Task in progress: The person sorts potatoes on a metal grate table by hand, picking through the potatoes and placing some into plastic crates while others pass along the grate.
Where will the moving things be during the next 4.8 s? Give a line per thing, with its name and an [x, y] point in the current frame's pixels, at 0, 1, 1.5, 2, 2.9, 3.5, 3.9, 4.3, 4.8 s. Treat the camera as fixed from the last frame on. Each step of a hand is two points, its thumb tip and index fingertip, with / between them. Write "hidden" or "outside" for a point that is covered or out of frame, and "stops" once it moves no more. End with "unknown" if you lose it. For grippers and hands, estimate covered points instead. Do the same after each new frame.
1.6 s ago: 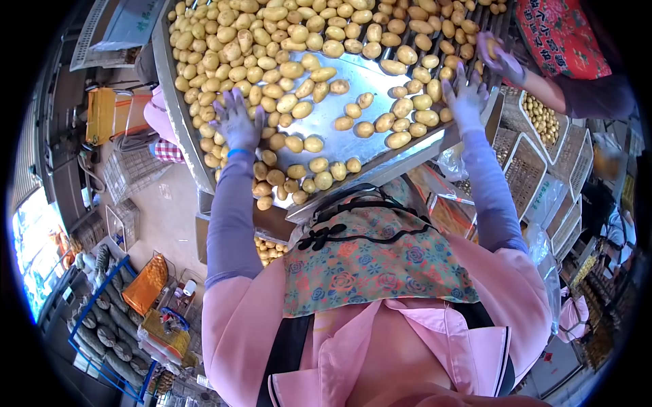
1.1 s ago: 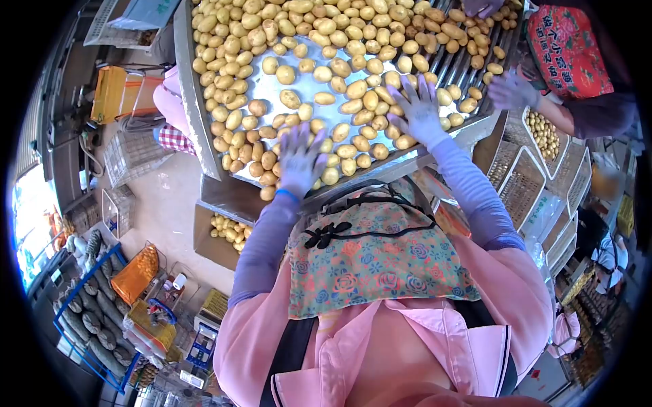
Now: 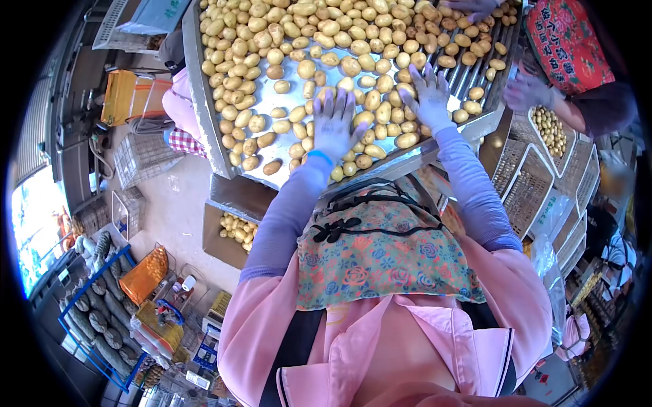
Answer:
handful of yellow potatoes: hidden hidden hidden hidden [440, 89] [463, 127] [488, 146] [503, 159] hidden
left hand: [360, 112]/[347, 84] [288, 81]/[266, 69] [317, 168]/[314, 144] [334, 146]/[332, 121] [394, 60]/[391, 50] [453, 136]/[458, 108] [453, 105]/[452, 94] [451, 172]/[464, 147] [373, 110]/[374, 84]
right hand: [401, 84]/[415, 60] [410, 47]/[408, 32] [366, 125]/[359, 98] [385, 87]/[387, 84] [436, 90]/[435, 78] [483, 119]/[462, 107] [568, 170]/[561, 162] [525, 159]/[513, 145] [394, 112]/[389, 98]

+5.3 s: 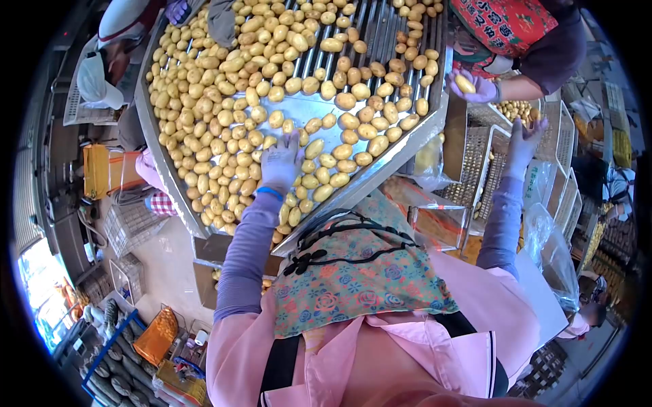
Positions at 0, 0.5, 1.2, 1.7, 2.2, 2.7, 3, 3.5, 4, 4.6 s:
small yellow potatoes: hidden [304, 126] [401, 160] hidden hidden hidden hidden hidden hidden hidden
handful of yellow potatoes: hidden hidden hidden hidden [378, 66] [360, 90] [388, 117] [544, 130] hidden hidden
yellow potato: hidden hidden hidden hidden hidden hidden hidden hidden [336, 118] [543, 131]
left hand: [302, 148]/[295, 127] [320, 134]/[306, 117] [398, 170]/[401, 148] [317, 162]/[291, 143] [344, 106]/[343, 83] [332, 110]/[323, 95] [369, 132]/[369, 112] [411, 187]/[422, 163] [289, 184]/[264, 171] [258, 163]/[229, 156]
right hand: [511, 114]/[527, 110] [373, 113]/[368, 98] [422, 154]/[405, 145] [418, 116]/[411, 100] [383, 66]/[377, 55] [365, 103]/[356, 84] [398, 110]/[385, 101] [535, 128]/[533, 120] [344, 141]/[340, 125] [509, 132]/[527, 123]

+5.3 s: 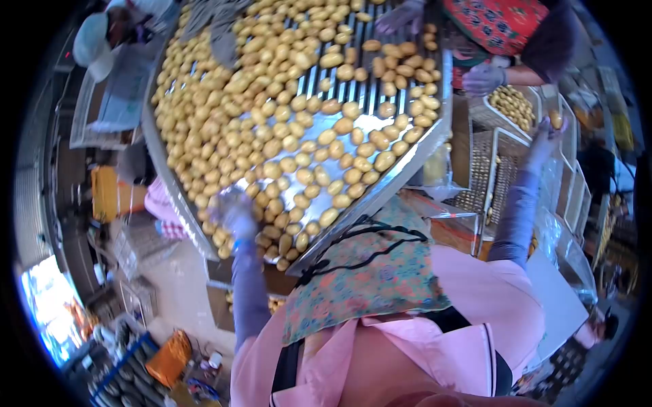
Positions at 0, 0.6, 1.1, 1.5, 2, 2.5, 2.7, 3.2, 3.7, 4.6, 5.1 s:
left hand: [244, 193]/[223, 189] [263, 211]/[239, 204] [262, 165]/[236, 154] [287, 153]/[265, 139] [284, 211]/[260, 202] [280, 189]/[251, 181] [251, 202]/[230, 190] [306, 221]/[296, 199] [266, 206]/[244, 190] [261, 218]/[236, 210] [256, 170]/[234, 161]
right hand: [541, 117]/[551, 113] [312, 204]/[298, 191] [338, 139]/[338, 117] [496, 114]/[515, 105] [320, 182]/[302, 165] [293, 175]/[283, 167] [391, 148]/[391, 127] [361, 178]/[350, 147] [328, 179]/[318, 168] [311, 210]/[294, 191] [381, 106]/[388, 88]

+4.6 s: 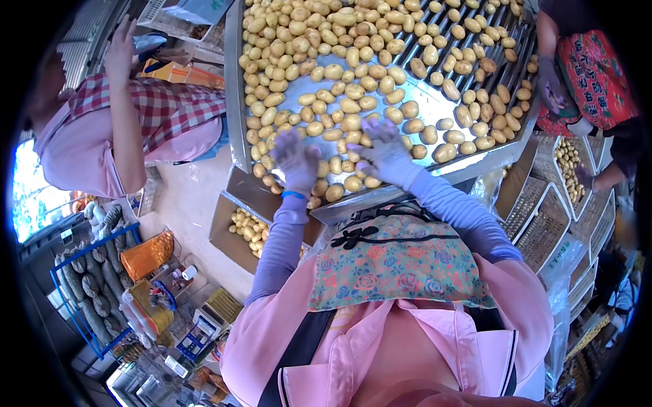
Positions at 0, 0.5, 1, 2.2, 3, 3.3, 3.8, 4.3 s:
left hand: [313, 149]/[292, 131] [329, 102]/[310, 85] [341, 155]/[333, 129] [366, 180]/[368, 151] [312, 121]/[287, 106] [394, 143]/[384, 113] [354, 168]/[353, 140] [378, 94]/[360, 68]
right hand: [368, 162]/[361, 137] [472, 103]/[484, 91] [420, 106]/[416, 94] [476, 220]/[470, 211] [464, 90]/[476, 73] [410, 103]/[415, 74] [373, 172]/[363, 155] [406, 32]/[415, 14]

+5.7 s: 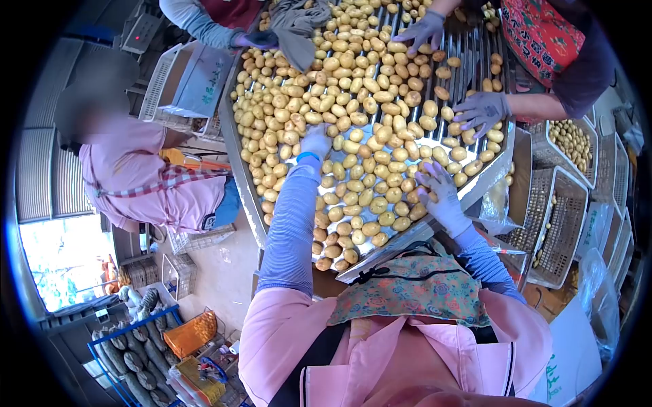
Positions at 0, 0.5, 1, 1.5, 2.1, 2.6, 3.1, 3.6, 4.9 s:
left hand: [330, 135]/[326, 124] [396, 230]/[395, 203] [407, 213]/[395, 188] [358, 182]/[350, 161] [389, 164]/[380, 142] [326, 211]/[308, 198] [330, 229]/[313, 215] [330, 177]/[305, 167] [324, 162]/[321, 152]
right hand: [416, 193]/[415, 174] [463, 225]/[457, 216] [425, 159]/[423, 136] [534, 188]/[540, 179] [440, 196]/[431, 184] [505, 228]/[503, 212] [374, 227]/[361, 212] [431, 117]/[432, 101] [427, 179]/[416, 171]

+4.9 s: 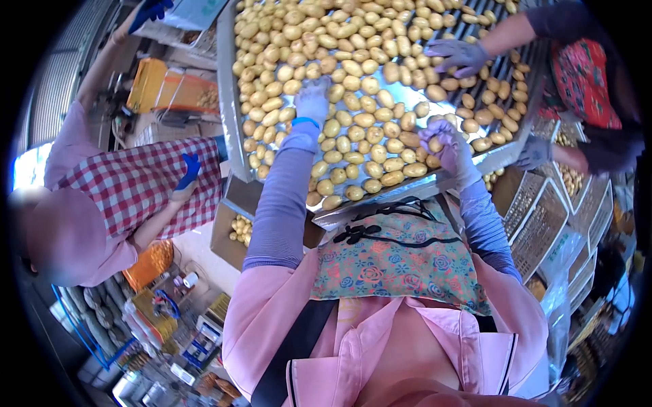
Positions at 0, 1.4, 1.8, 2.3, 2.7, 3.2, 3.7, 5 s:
left hand: [327, 89]/[326, 78] [303, 120]/[280, 105] [364, 151]/[357, 120] [352, 171]/[336, 142] [312, 122]/[288, 110] [323, 168]/[315, 145] [308, 110]/[286, 95] [476, 175]/[488, 147]
right hand: [441, 135]/[431, 123] [367, 166]/[357, 153] [425, 128]/[428, 100] [377, 156]/[375, 147] [474, 209]/[469, 197] [384, 170]/[376, 138] [464, 106]/[474, 90] [508, 174]/[497, 169]

